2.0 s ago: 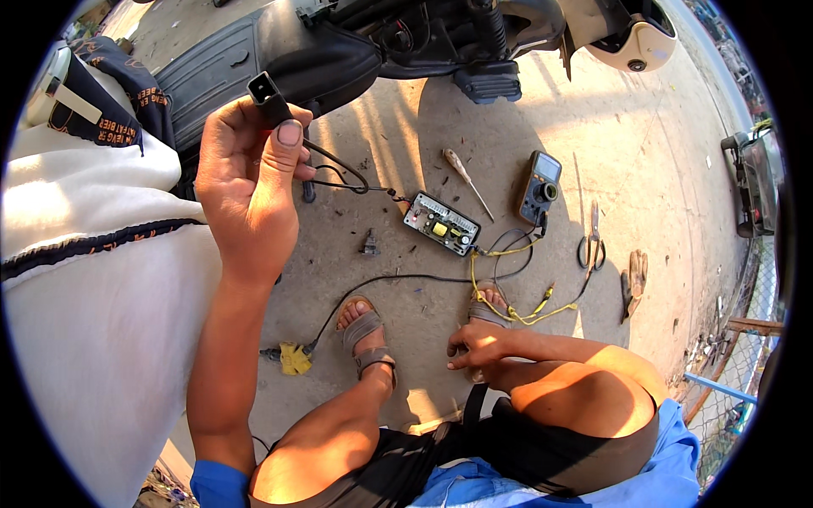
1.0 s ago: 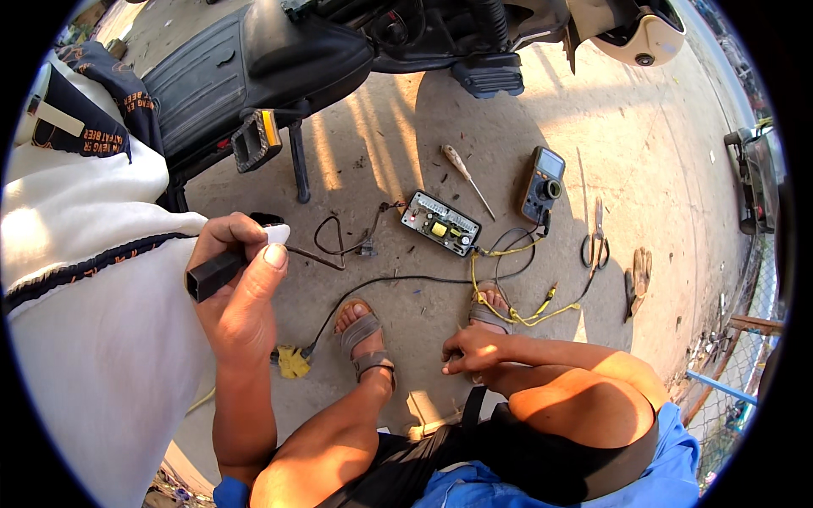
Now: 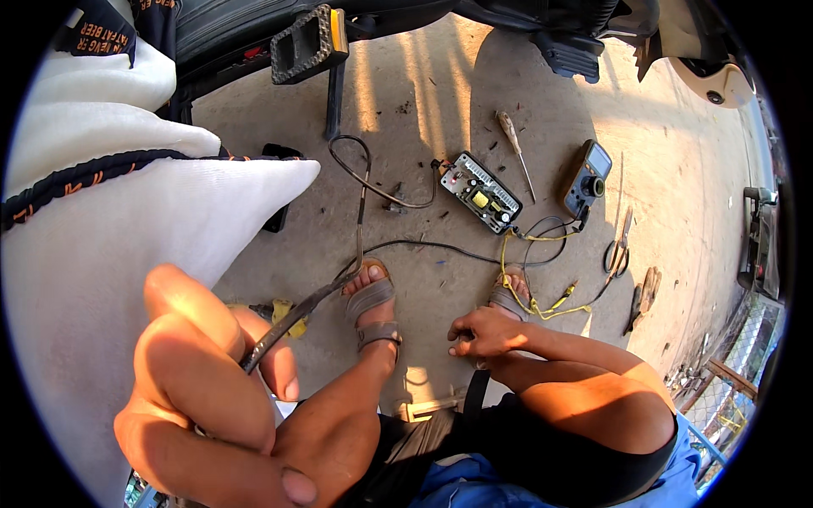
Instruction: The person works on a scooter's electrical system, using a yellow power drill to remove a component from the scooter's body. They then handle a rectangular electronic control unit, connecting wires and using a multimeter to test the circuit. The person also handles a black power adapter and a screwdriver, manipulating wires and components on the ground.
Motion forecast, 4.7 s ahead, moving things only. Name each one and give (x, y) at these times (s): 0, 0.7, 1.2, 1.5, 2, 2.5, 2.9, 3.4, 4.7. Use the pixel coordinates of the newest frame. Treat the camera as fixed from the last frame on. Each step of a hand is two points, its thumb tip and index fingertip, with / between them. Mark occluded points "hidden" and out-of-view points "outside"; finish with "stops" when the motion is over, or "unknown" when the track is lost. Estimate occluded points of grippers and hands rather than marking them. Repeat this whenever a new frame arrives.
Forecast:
black output cable with rectangular connector: (360, 241) (358, 238) (344, 241) (338, 240) (350, 229) (340, 219) (348, 154) (362, 159) (364, 164)
left hand: (350, 507)/(244, 476) outside outside/(313, 503) outside/(250, 488) outside/(295, 487) (399, 486)/(270, 408) (366, 229)/(357, 212) (363, 166)/(364, 138) (369, 187)/(361, 180)

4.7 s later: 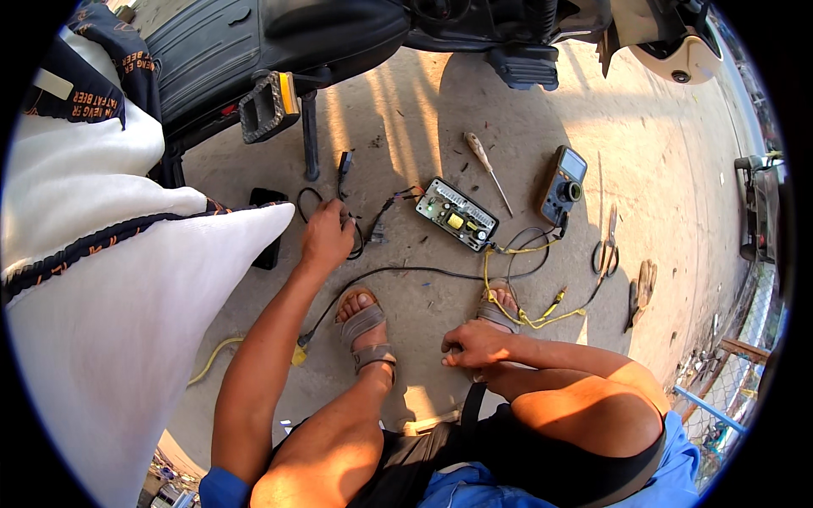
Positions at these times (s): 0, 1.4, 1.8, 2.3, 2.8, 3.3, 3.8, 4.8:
black output cable with rectangular connector: (340, 201) (339, 238) stops
black power cord with plug: (394, 268) (394, 268) (394, 268) (391, 261) (391, 261) (396, 250) stops
left hand: (351, 220)/(342, 215) (286, 347)/(278, 344) (298, 351)/(274, 349) (310, 350)/(276, 348) (308, 349)/(277, 351) (306, 349)/(275, 350) (307, 345)/(280, 339) (345, 236)/(335, 224)
right hand: (445, 364)/(449, 351) (462, 350)/(460, 324) (346, 329)/(340, 321) (313, 338)/(316, 332) (312, 338)/(313, 331) (314, 320)/(315, 316) (318, 325)/(318, 320) (499, 269)/(517, 232)

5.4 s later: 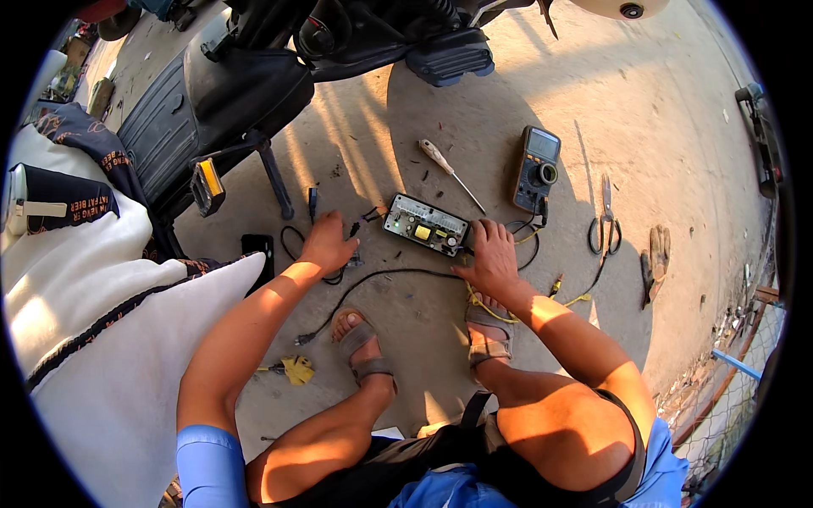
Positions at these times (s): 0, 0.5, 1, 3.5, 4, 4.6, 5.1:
left hand: (354, 242)/(339, 228) (360, 241)/(348, 231) (359, 234)/(356, 226) (370, 242)/(384, 231) (367, 252)/(384, 242) (380, 246)/(384, 236) (377, 243)/(382, 234)

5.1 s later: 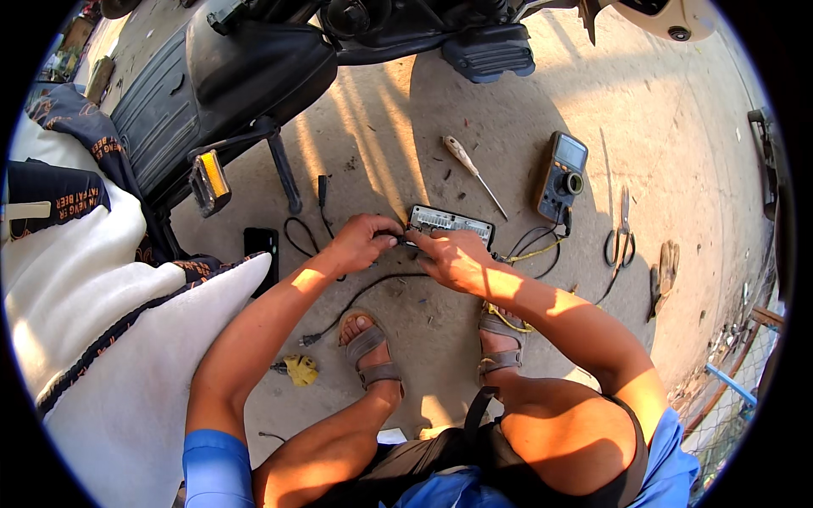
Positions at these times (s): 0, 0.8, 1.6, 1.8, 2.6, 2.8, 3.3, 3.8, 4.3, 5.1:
left hand: (392, 243)/(397, 234) (390, 230)/(396, 223) (412, 234)/(416, 225) (410, 239)/(414, 231) (397, 233)/(399, 225) (400, 231)/(400, 224) (396, 228)/(396, 223) (397, 227)/(398, 221) stops
right hand: (426, 263)/(414, 236) (431, 250)/(424, 227) (426, 241)/(431, 234) (428, 246)/(432, 239) (429, 242)/(419, 228) (430, 244)/(417, 228) (430, 254)/(426, 234) stops

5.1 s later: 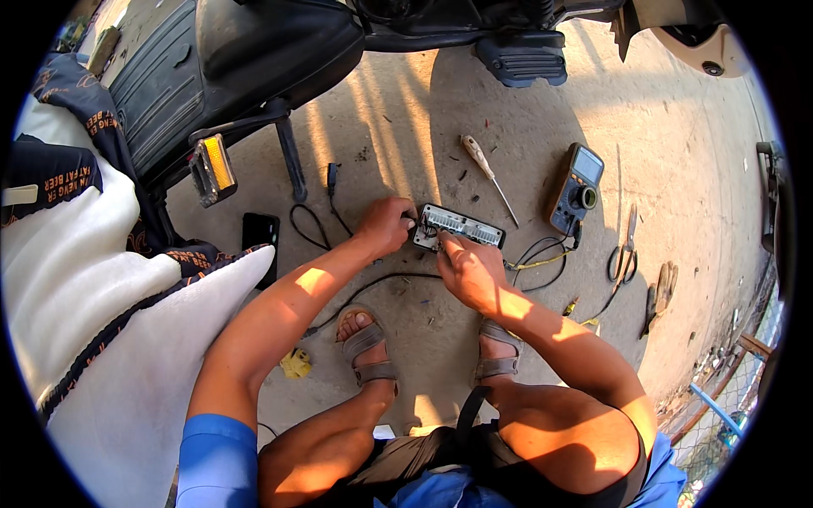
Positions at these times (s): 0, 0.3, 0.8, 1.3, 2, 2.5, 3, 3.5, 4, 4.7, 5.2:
left hand: (409, 223)/(410, 217) (411, 224)/(411, 219) (408, 224)/(407, 217) (404, 224)/(403, 215) (402, 224)/(401, 214) (414, 226)/(421, 211) (463, 287)/(483, 274) (465, 280)/(485, 263) (466, 286)/(487, 266) (464, 281)/(485, 265) (468, 274)/(481, 270)
right hand: (441, 257)/(440, 238) (460, 262)/(460, 242) (524, 237)/(527, 216) (508, 275)/(510, 262) (505, 260)/(505, 254) (506, 261)/(504, 252) (507, 261)/(502, 253) (503, 261)/(500, 251) (500, 260)/(502, 254) stops

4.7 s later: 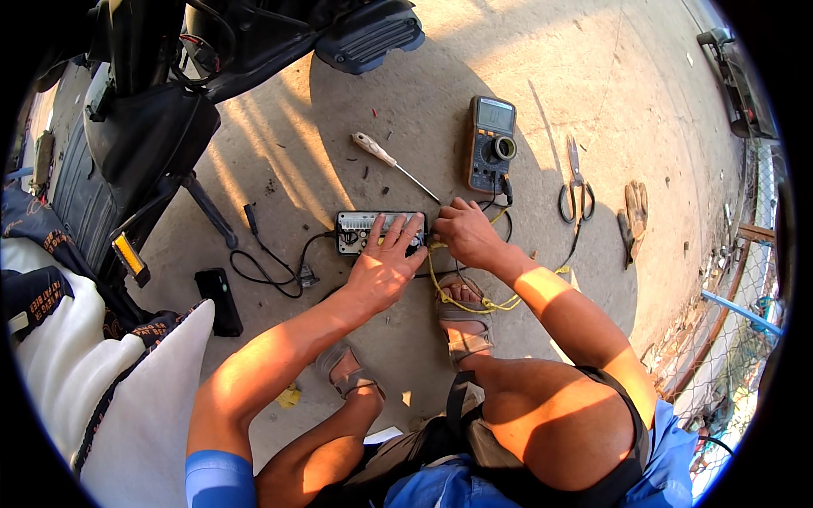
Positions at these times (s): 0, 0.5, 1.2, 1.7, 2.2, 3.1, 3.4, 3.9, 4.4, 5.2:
black power cord with plug: (334, 291) (333, 291) (333, 291) (333, 291) (333, 292) (368, 277) (368, 278) (361, 281) (356, 282) (351, 283)
left hand: (406, 272)/(421, 250) (408, 265)/(422, 256) (408, 265)/(422, 255) (410, 265)/(423, 255) (397, 281)/(411, 260) (347, 283)/(353, 258) (346, 285)/(353, 259) (336, 268)/(338, 251) (347, 248)/(340, 226) (335, 249)/(324, 228)

